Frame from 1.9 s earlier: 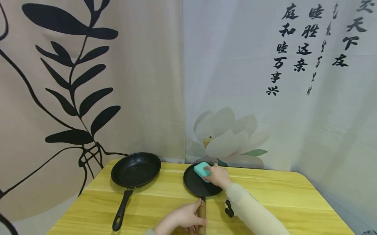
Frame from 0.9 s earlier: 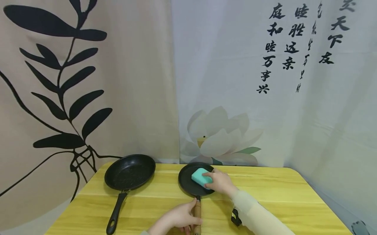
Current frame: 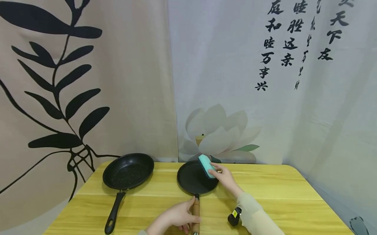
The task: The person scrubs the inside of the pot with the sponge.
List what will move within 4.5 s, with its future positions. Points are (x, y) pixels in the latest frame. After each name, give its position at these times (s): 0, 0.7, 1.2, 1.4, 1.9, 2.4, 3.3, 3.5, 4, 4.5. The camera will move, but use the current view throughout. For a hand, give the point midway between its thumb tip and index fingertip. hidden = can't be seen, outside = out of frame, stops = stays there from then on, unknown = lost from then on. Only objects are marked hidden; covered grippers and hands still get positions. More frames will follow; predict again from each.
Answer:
teal sponge: (207, 166) (213, 165) (215, 164) (218, 163) (234, 164) (248, 164) (259, 163) stops
flat black pan with wooden handle: (198, 179) (198, 179) (199, 179) (203, 179) (216, 181) (228, 181) (239, 177) stops
left hand: (195, 208) (195, 207) (197, 207) (201, 207) (215, 209) (229, 209) (244, 203) (245, 202) (246, 201) (238, 196)
right hand: (206, 166) (212, 165) (215, 164) (218, 164) (236, 166) (249, 166) (261, 165) stops

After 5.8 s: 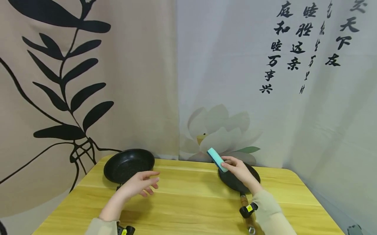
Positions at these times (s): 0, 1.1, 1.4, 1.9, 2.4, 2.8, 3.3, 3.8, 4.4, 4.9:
teal sponge: (217, 160) (172, 161) (164, 161) (156, 163) (152, 166) (155, 167) (165, 168) (176, 171) (190, 174) (201, 174)
deep black frying pan with black handle: (129, 167) (129, 167) (129, 167) (129, 167) (130, 167) (132, 167) (142, 168) (153, 170) (166, 171) (177, 172)
left hand: (156, 175) (114, 180) (111, 185) (112, 191) (114, 195) (116, 195) (127, 198) (136, 199) (151, 201) (168, 204)
right hand: (218, 160) (171, 161) (163, 162) (154, 165) (150, 168) (153, 169) (163, 170) (174, 173) (188, 176) (199, 176)

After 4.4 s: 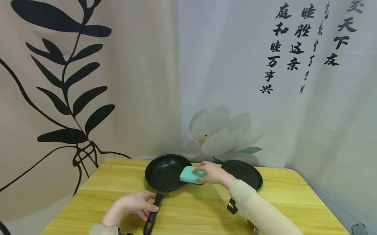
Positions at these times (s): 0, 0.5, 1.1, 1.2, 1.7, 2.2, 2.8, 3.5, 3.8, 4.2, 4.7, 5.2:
teal sponge: (192, 175) (204, 175) (212, 174) (212, 175) (211, 174) (208, 175) (204, 177) (200, 180) (199, 182) (195, 183) (192, 183) (189, 183)
deep black frying pan with black handle: (168, 173) (180, 174) (188, 173) stops
left hand: (154, 203) (171, 205) (181, 203) (180, 203) (181, 200) stops
right hand: (190, 177) (202, 177) (209, 176) (209, 176) (208, 175) (205, 175) (200, 176) (196, 179) (194, 180) (190, 182) (186, 183) (182, 183)

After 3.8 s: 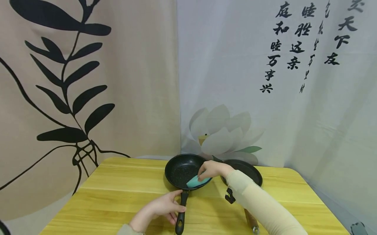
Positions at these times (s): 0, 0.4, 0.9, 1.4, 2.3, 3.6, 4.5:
teal sponge: (199, 181) (195, 182) (192, 182) (189, 182) (184, 180) (179, 175) (178, 170)
right hand: (194, 179) (190, 181) (186, 182) (182, 182) (178, 181) (173, 174) (172, 168)

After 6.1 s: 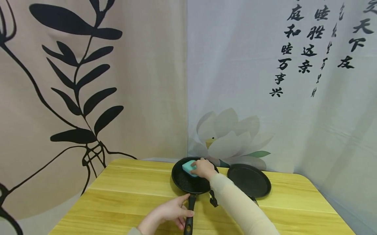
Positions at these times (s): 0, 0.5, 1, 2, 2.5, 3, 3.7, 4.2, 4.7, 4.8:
teal sponge: (191, 168) (196, 169) (200, 170) (203, 171) (204, 171) (205, 171) (208, 173) (210, 174) (211, 177) (212, 178)
right hand: (187, 169) (193, 170) (197, 170) (201, 172) (201, 172) (201, 173) (205, 173) (206, 175) stops

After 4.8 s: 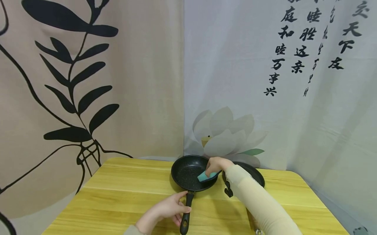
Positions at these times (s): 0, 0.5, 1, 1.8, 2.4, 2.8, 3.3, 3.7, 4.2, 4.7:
teal sponge: (207, 176) (209, 179) (209, 181) (207, 182) (206, 182) (202, 183) (201, 183) (199, 183) (194, 182) (189, 179)
right hand: (203, 174) (203, 176) (202, 178) (201, 180) (198, 181) (196, 181) (194, 181) (192, 180) (188, 179) (183, 176)

